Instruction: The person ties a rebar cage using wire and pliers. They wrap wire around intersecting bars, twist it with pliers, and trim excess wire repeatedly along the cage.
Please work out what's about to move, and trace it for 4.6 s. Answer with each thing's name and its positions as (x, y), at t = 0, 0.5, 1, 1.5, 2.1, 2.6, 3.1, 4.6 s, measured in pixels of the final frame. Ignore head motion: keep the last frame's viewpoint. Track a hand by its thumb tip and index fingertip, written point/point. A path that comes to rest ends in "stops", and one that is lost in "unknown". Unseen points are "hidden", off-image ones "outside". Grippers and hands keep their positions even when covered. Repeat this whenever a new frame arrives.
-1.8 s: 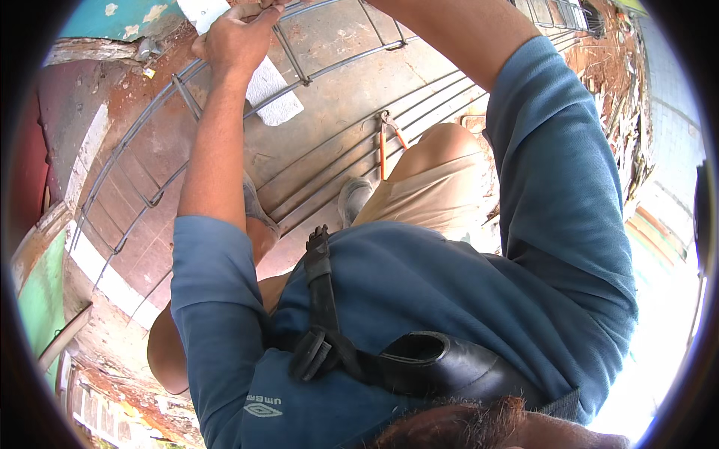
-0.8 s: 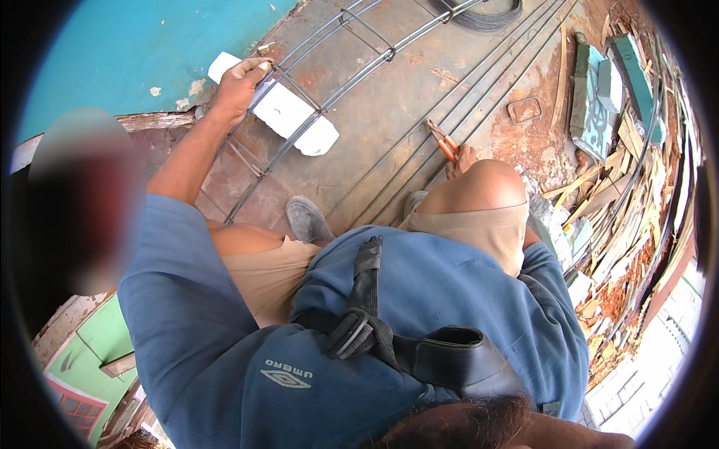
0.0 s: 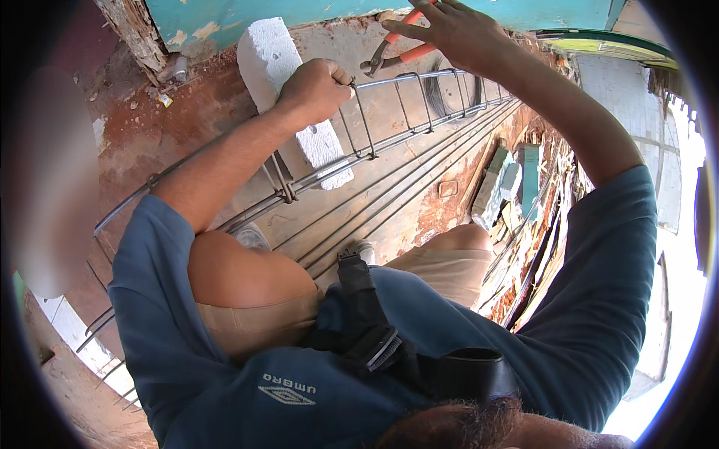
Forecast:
orange-handled pliers: (400, 45) (378, 41) (377, 46) (385, 39) (388, 35) (406, 66) (391, 33) (394, 17)
left hand: (350, 94)/(341, 85) (349, 93)/(343, 90) (347, 93)/(342, 92) (397, 68)/(377, 54) (405, 45)/(401, 37) (399, 89)/(391, 52) (401, 54)/(382, 55) (399, 31)/(385, 30)
right hand: (431, 46)/(396, 18) (419, 42)/(361, 24) (421, 53)/(366, 25) (404, 37)/(400, 23) outside (395, 23)/(412, 31) outside outside

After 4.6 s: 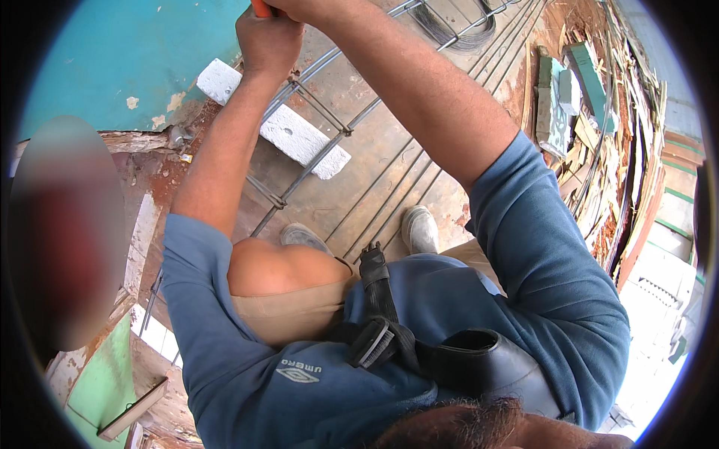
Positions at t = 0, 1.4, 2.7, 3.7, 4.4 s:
orange-handled pliers: (263, 10) (458, 146) (423, 155) stops
left hand: (301, 6)/(292, 13) (441, 153)/(439, 133) (379, 231)/(371, 223) outside/(346, 36) (168, 143)/(183, 125)
right hand: outside (473, 164)/(473, 154) (462, 55)/(460, 48) (480, 173)/(481, 167) (490, 45)/(487, 20)

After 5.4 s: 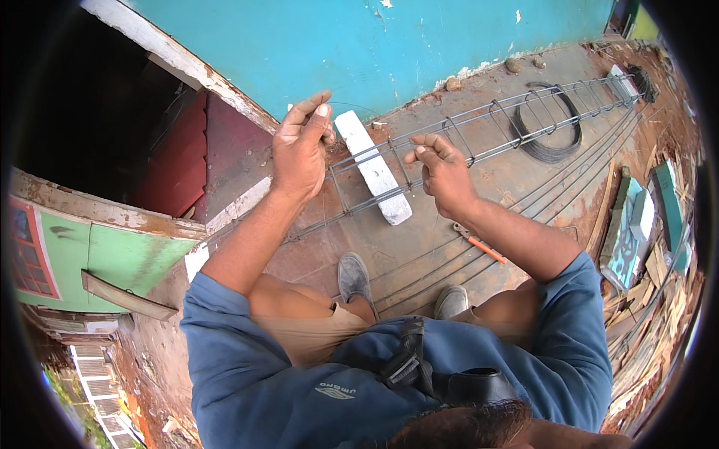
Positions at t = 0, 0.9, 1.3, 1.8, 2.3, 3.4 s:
length of thin tie wire: (366, 110) (328, 145) (314, 154) (336, 99) (334, 131) (306, 114)
left hand: (324, 109)/(327, 96) (219, 150)/(225, 149) (238, 159)/(250, 158) (268, 148)/(279, 144) (274, 142)/(277, 137) (287, 107)/(290, 98)
right hand: (418, 149)/(412, 138) (430, 139)/(420, 150) (389, 178)/(381, 193) (409, 149)/(398, 160) (405, 160)/(398, 167) (314, 114)/(313, 114)

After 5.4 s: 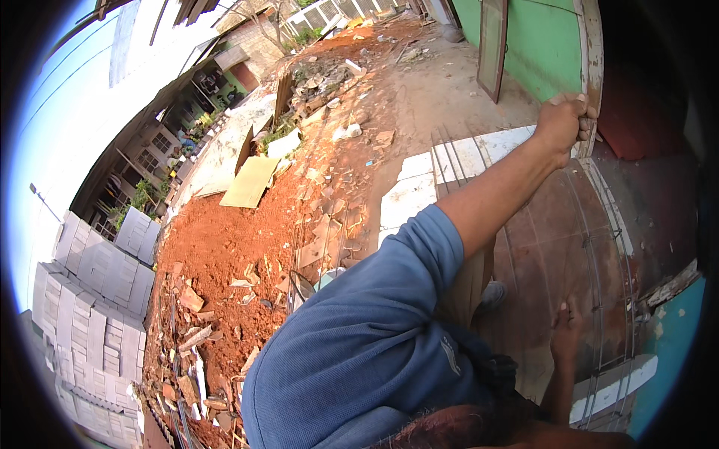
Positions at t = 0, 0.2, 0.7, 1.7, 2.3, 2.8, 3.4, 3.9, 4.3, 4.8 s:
length of thin tie wire: hidden hidden hidden hidden (685, 274) (618, 327) (599, 308) (587, 305) (586, 308) (592, 308)
left hand: (586, 99)/(590, 105) (569, 93)/(574, 100) (638, 172)/(640, 181) (611, 120)/(609, 125) unknown
right hand: (564, 303)/(561, 296) (559, 304)/(557, 307) (594, 259)/(591, 247) (617, 260)/(604, 258) (671, 306)/(665, 308) (596, 342)/(593, 333) (579, 319)/(576, 311) (572, 314)/(572, 308) (574, 312)/(575, 306) (589, 314)/(588, 312)

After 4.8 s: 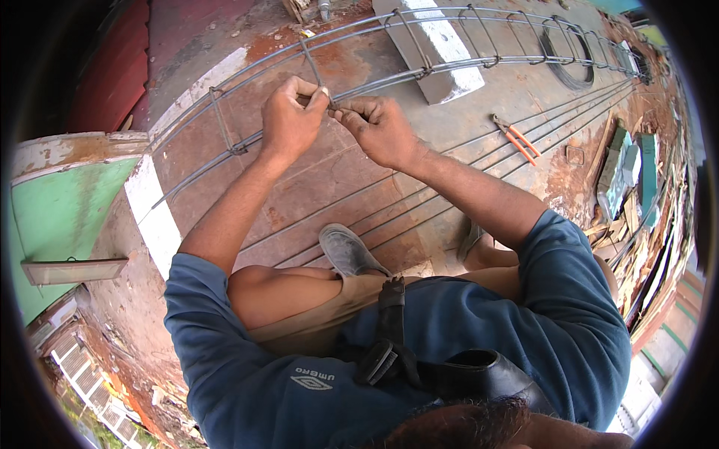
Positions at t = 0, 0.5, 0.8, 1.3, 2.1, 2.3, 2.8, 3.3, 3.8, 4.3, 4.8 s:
orange-handled pliers: (515, 138) (515, 138) (515, 138) (515, 138) (515, 138) (515, 138) (515, 138) (508, 132) (453, 160) (382, 118) (381, 106)
length of thin tie wire: (331, 109) (332, 94) (336, 95) (337, 101) (332, 107) (341, 96) (363, 138) (365, 133) (378, 131) (389, 125) (395, 125)
left hand: (324, 91)/(317, 97) (332, 101)/(321, 103) (336, 102)/(324, 104) (331, 105)/(323, 105) (331, 114)/(330, 105) (330, 111)/(327, 106) (327, 109)/(324, 99) (331, 80)/(321, 92) (342, 84)/(333, 96) (344, 79)/(336, 94) (348, 78)/(338, 91)
right hand: (342, 114)/(336, 113) (343, 82)/(343, 78) (347, 92)/(350, 93) (358, 123)/(351, 99) (341, 112)/(344, 108) (356, 85)/(363, 85) (375, 131)/(369, 153) (508, 142)/(516, 127) (458, 164)/(449, 162) (412, 123)/(402, 111) (410, 111)/(394, 84)

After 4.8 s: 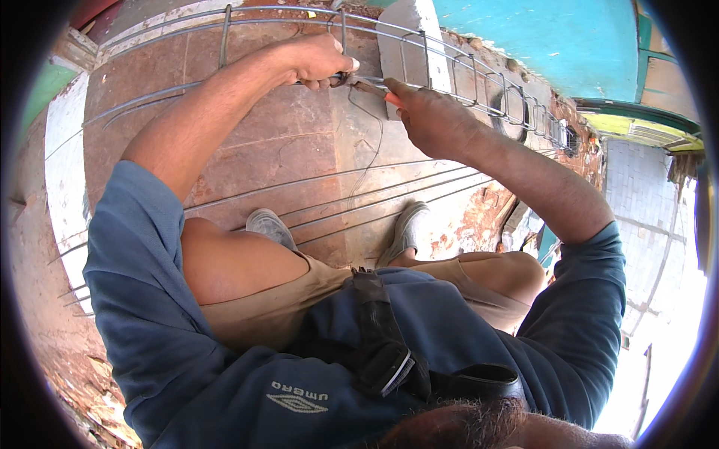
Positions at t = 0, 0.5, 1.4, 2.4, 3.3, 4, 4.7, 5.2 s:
orange-handled pliers: (394, 101) (379, 135) (382, 131) (382, 133) (381, 124) (367, 138) (406, 184) (406, 184)
length of thin tie wire: (379, 123) (347, 117) (348, 127) (333, 116) (337, 121) (335, 141) (368, 75) (329, 23)
left hand: (359, 66)/(335, 73) (349, 66)/(332, 76) (351, 65)/(331, 73) (350, 67)/(332, 75) (336, 99)/(313, 102) (335, 121)/(330, 130) (361, 45)/(358, 51) outside
right hand: (406, 116)/(397, 88) (369, 146)/(373, 134) (383, 151)/(385, 160) (384, 139)/(372, 154) (388, 148)/(387, 127) (358, 151)/(365, 166) (390, 99)/(369, 94) (347, 60)/(347, 77)

